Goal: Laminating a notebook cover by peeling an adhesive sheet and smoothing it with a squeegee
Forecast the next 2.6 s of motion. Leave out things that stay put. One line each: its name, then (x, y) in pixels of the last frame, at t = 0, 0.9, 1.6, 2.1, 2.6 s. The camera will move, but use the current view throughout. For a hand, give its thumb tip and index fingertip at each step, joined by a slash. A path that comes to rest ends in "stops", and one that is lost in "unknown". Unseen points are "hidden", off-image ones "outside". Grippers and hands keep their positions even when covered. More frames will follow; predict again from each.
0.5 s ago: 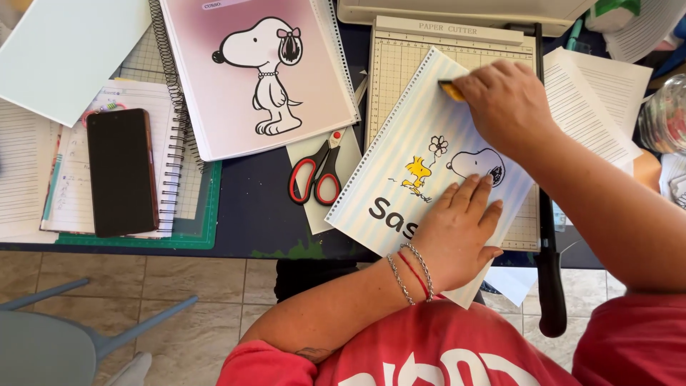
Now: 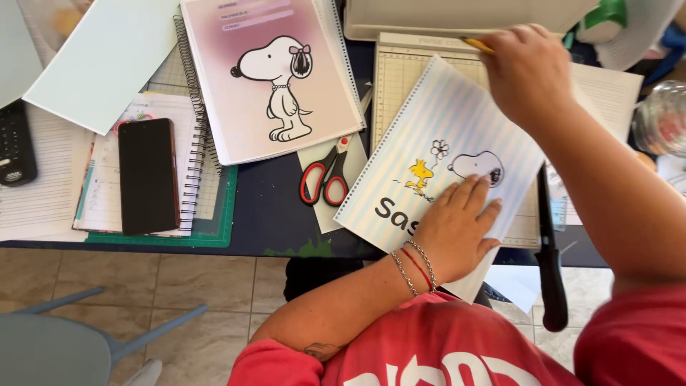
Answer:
yellow and black squeegee: (478, 45) (447, 113) (467, 196) (474, 113) (478, 155)
blue striped Snoopy notebook cover: (443, 174) (429, 169) (436, 170) stops
left hand: (499, 242)/(499, 199) (482, 297)/(477, 219) (490, 279)/(486, 225) (480, 245)/(490, 227) (481, 248)/(488, 230)
right hand: (481, 57)/(480, 51) (466, 121)/(453, 101) (486, 203)/(472, 181) (486, 113)/(481, 103) (487, 156)/(482, 146)

